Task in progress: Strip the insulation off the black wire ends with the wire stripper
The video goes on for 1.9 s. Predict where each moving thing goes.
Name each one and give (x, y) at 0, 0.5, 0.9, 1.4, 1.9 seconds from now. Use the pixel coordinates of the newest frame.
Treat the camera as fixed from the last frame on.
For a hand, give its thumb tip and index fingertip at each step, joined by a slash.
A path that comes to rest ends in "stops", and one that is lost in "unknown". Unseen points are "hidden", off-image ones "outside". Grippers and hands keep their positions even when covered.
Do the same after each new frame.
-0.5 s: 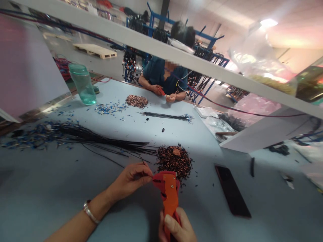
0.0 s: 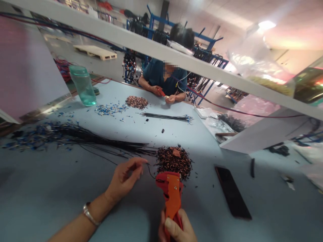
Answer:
thin black wire: (148, 167) (153, 177) stops
left hand: (143, 166)/(147, 162) (152, 178)/(156, 181) (150, 175)/(154, 177) (150, 174)/(154, 176) (149, 172)/(149, 178)

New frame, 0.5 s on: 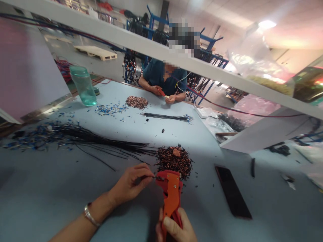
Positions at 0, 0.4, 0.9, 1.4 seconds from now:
left hand: (152, 177)/(156, 180) (150, 174)/(153, 177) (150, 174)/(154, 176) (149, 172)/(149, 177)

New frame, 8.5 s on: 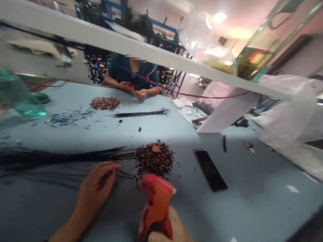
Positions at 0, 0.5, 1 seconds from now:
orange and red wire stripper: hidden (159, 198) (163, 210)
thin black wire: (120, 171) (130, 180) (125, 182)
left hand: (114, 171)/(120, 168) (121, 180)/(129, 177) (120, 173)/(124, 175)

